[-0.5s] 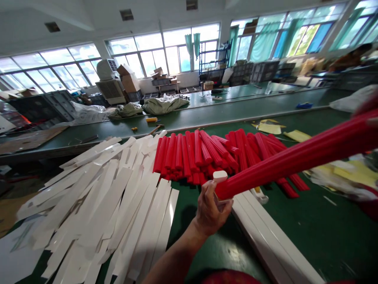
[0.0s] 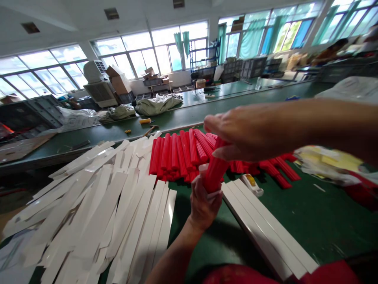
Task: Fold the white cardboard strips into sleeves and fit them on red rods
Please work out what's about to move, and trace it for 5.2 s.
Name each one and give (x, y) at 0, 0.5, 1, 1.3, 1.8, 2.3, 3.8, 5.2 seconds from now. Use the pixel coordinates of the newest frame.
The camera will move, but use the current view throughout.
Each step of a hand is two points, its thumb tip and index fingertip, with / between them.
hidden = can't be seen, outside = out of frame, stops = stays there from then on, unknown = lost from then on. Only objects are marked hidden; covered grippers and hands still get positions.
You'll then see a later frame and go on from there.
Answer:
white cardboard sleeve box: (211, 199) (202, 190) (202, 187) (202, 189) (198, 199) (197, 200) (200, 199) (205, 195)
bundle of red rods: (217, 164) (201, 184) (204, 183) hidden hidden hidden hidden hidden
left hand: (222, 194)/(203, 177) (213, 189)/(193, 173) (199, 179)/(201, 169) (196, 185)/(200, 175) (198, 184)/(199, 175) (196, 182)/(198, 172) (197, 187)/(202, 175) (198, 188)/(203, 178)
right hand: (228, 110)/(220, 123) (210, 167)/(200, 160) (201, 172)/(198, 166) (208, 172)/(201, 173) (205, 178)/(196, 172) (192, 193)/(194, 169) (191, 197)/(189, 169) (260, 190)/(261, 193)

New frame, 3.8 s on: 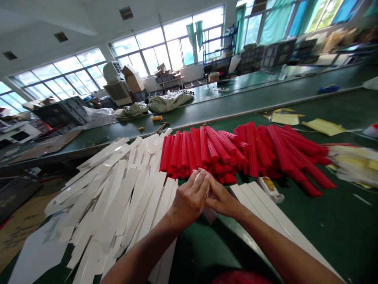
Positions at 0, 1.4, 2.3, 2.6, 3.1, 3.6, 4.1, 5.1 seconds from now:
white cardboard sleeve box: (209, 204) (214, 200) (208, 195) (208, 193) (209, 193) (207, 194) (249, 231) (241, 218)
white cardboard sleeve box: hidden hidden hidden hidden hidden hidden (161, 224) (191, 203)
left hand: (206, 190)/(211, 178) (206, 191)/(212, 181) (211, 182)/(204, 164) (213, 184)/(201, 164) (213, 187)/(213, 174) (208, 188)/(209, 174) (186, 200)/(178, 188) (192, 209)/(201, 203)
right hand: (199, 199)/(197, 170) (279, 194)/(279, 199) (215, 181)/(216, 185) (209, 179)/(213, 183) (210, 180)/(220, 183) (206, 201)/(208, 192) (236, 213)/(238, 198) (214, 229)/(208, 198)

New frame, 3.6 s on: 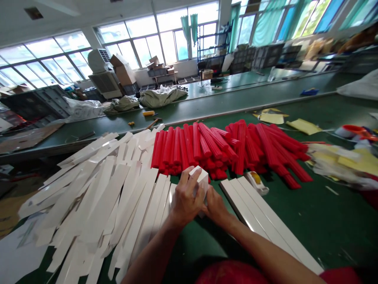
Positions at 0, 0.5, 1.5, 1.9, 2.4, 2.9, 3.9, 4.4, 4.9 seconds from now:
white cardboard sleeve box: (201, 189) (238, 223) (233, 212) stops
white cardboard sleeve box: hidden (153, 220) (185, 199) (203, 203) (195, 183) (206, 180) (205, 175) (203, 180) (204, 183)
bundle of red rods: hidden hidden hidden hidden hidden (258, 145) hidden hidden (246, 114)
left hand: (201, 184)/(203, 170) (179, 196)/(171, 184) (186, 205)/(194, 198) (173, 174)/(174, 156) (199, 172)/(191, 163) (209, 181)/(205, 176) (211, 177)/(201, 162) (210, 179)/(197, 163) (212, 180)/(199, 163)
right hand: (199, 197)/(201, 188) (227, 207)/(229, 193) (207, 223)/(201, 193) (219, 233)/(204, 220) (225, 181)/(227, 181) (246, 131)/(252, 132) unknown

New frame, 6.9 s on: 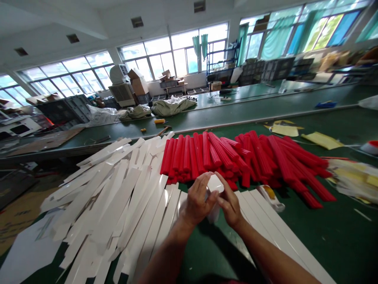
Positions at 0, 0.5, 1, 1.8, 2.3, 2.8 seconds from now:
white cardboard sleeve box: (214, 200) (213, 199) (216, 199) (220, 201) (225, 201) (224, 200)
left hand: (215, 191)/(213, 175) (212, 185)/(217, 176) (213, 189)/(220, 179) (213, 194)/(222, 183) (216, 196)/(227, 185) (217, 194)/(226, 183)
right hand: (217, 194)/(215, 174) (208, 194)/(213, 174) (206, 194)/(210, 171) (268, 192)/(270, 187) (276, 193)/(276, 197) (284, 204)/(281, 207)

